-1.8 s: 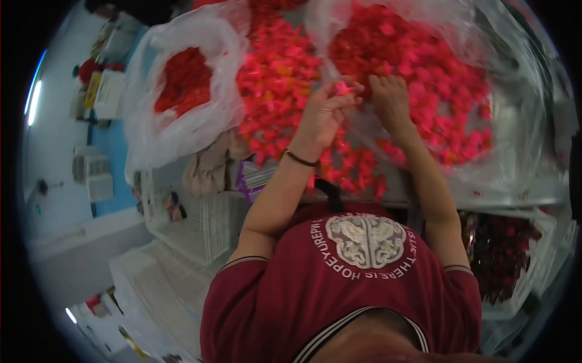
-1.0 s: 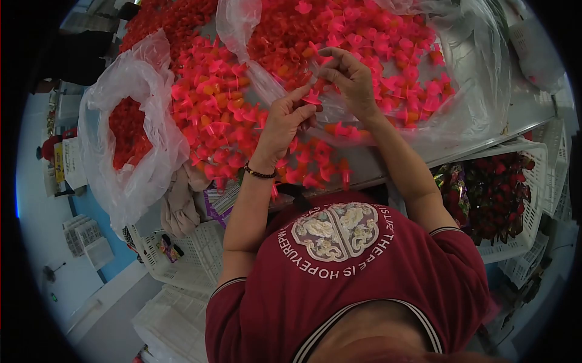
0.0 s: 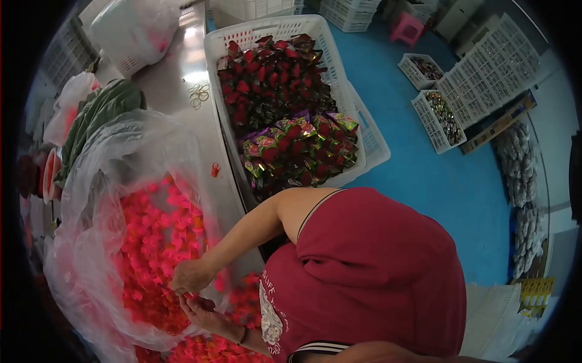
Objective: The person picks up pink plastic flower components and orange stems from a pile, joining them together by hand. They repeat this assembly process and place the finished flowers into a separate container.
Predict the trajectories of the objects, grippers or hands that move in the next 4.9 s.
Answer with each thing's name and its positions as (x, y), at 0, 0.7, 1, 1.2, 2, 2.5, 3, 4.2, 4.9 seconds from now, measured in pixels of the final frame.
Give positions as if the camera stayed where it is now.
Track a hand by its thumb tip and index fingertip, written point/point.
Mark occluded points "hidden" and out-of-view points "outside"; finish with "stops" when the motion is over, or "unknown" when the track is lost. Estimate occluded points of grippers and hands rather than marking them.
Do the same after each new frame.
pink plastic flower pieces: hidden hidden hidden hidden hidden (178, 271) (178, 307) (186, 309) (193, 309)
left hand: (186, 298)/(181, 290) (181, 339)/(173, 349) (192, 362)/outside (203, 347)/(190, 357) (176, 260)/(157, 248) (186, 272)/(170, 271) (178, 316)/(169, 313) (183, 309)/(185, 301) (178, 317)/(190, 306)
right hand: (184, 295)/(187, 289) (188, 294)/(186, 290) (189, 294)/(189, 291) (183, 294)/(178, 293) (208, 288)/(201, 290) (188, 271)/(177, 269) (167, 293)/(163, 293) (172, 295)/(173, 297) (180, 300)/(181, 298)

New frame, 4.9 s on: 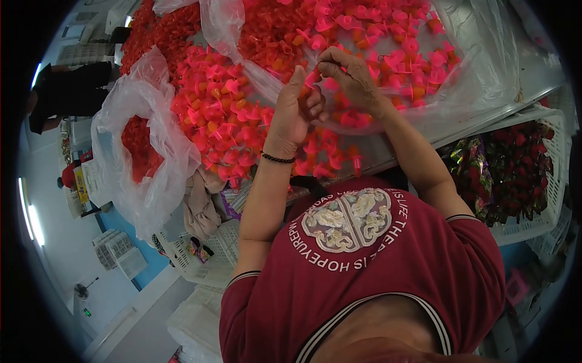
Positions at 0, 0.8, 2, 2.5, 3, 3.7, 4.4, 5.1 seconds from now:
small red-orange plastic stem: hidden hidden hidden (351, 31) (318, 53) (316, 65) (314, 67) hidden
left hand: (290, 64)/(317, 82) (298, 67)/(314, 94) (246, 103)/(238, 88) (281, 70)/(272, 65) (282, 58)/(292, 52) (291, 62)/(300, 63) (294, 63)/(296, 64) (174, 104)/(158, 100)
right hand: (320, 66)/(321, 67) (312, 77)/(320, 79) (352, 32)/(348, 19) (355, 33)/(352, 20) (330, 54)/(318, 49) (333, 62)/(320, 56) (320, 64)/(322, 71) (331, 87)/(320, 78)

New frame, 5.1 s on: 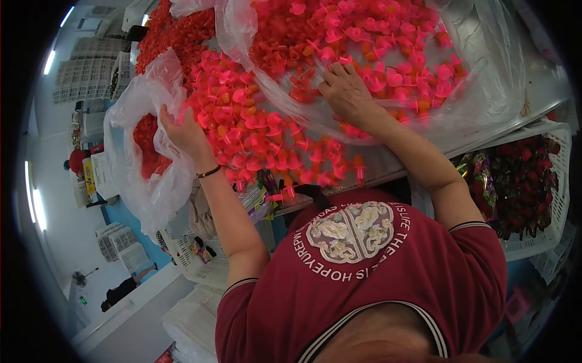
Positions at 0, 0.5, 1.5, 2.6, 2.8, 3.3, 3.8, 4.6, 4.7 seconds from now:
left hand: (187, 106)/(172, 101) (232, 108)/(220, 93) (370, 49)/(361, 26) (325, 79)/(322, 68) (322, 77)/(324, 70) (339, 98)/(335, 88) (336, 101)/(322, 87) (334, 101)/(321, 83) (333, 99)/(321, 82)
right hand: (338, 98)/(328, 89) (324, 100)/(315, 93) (406, 26)/(405, 19) (344, 67)/(333, 64) (344, 67)/(331, 63) (336, 78)/(328, 80) (334, 80)/(325, 73) (331, 81)/(322, 74) (326, 84)/(318, 78)

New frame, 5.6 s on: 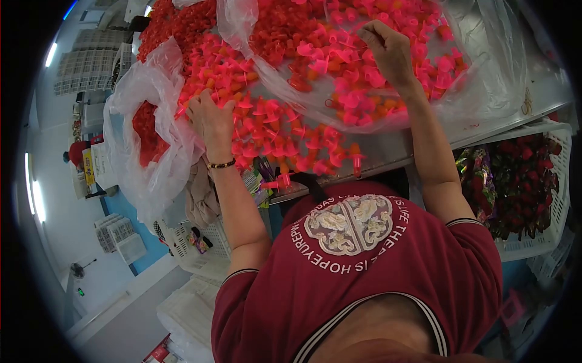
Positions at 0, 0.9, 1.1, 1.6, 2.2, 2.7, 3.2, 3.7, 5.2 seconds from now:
pink and orange flower pieces: hidden (291, 87) (273, 92) (286, 92) (291, 91) (297, 85) (302, 67) stops
left hand: (230, 105)/(212, 94) (285, 82)/(288, 76) (253, 90)/(265, 81) (273, 87)/(278, 78) (293, 89)/(286, 80) (301, 88)/(289, 73) (293, 80)/(294, 70) (312, 73)/(314, 67) (310, 77)/(293, 66)
right hand: (360, 30)/(363, 32) (329, 60)/(329, 56) (301, 97)/(293, 84) (300, 104)/(305, 86) (314, 82)/(302, 67) (319, 79)/(303, 68) (326, 65)/(318, 51) (317, 74)/(310, 71) (317, 75)/(309, 71)

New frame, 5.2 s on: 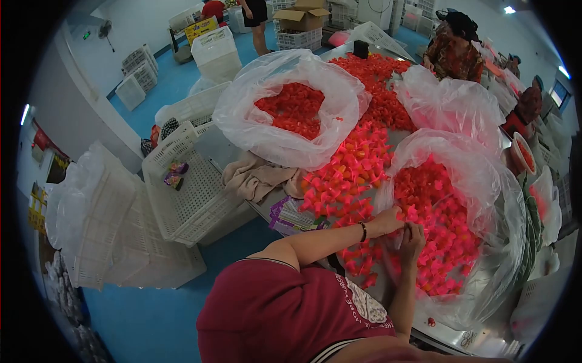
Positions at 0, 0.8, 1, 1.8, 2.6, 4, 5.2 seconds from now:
left hand: (401, 223)/(398, 207) (404, 231)/(412, 219) (406, 234)/(416, 219) (411, 230)/(411, 211) (408, 231)/(410, 226) (397, 231)/(410, 220) (399, 221)/(412, 214)
right hand: (409, 228)/(409, 222) (413, 228)/(417, 218) (413, 229)/(417, 219) (418, 228)/(423, 220) (424, 229)/(429, 222) (419, 228)/(417, 230) (416, 228)/(412, 231)

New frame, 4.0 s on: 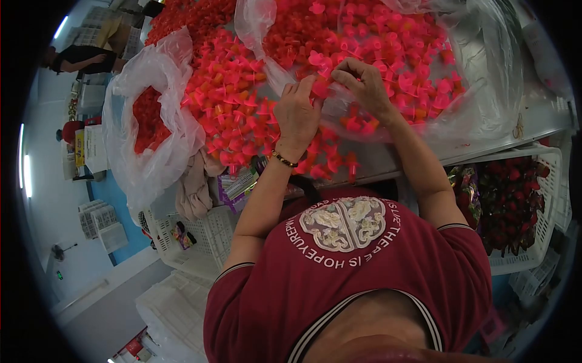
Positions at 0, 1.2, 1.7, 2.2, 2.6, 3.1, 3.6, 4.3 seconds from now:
pink plastic flower pieces: hidden hidden hidden hidden (267, 89) (296, 92) (297, 94) (305, 98)
small red-orange plastic stem: hidden hidden hidden hidden (320, 81) (324, 75) (321, 82) (323, 94)
left hand: (318, 99)/(315, 77) (304, 93)/(306, 73) (322, 98)/(311, 74) (258, 98)/(242, 78) (282, 92)/(272, 74) (307, 92)/(307, 83) (307, 93)/(309, 87) (319, 100)/(320, 91)
right hand: (334, 73)/(336, 76) (330, 78)/(331, 84) (330, 77)/(332, 83) (317, 92)/(319, 80) (323, 92)/(324, 81) (334, 74)/(322, 70) (331, 79)/(322, 72) (323, 83)/(329, 86)

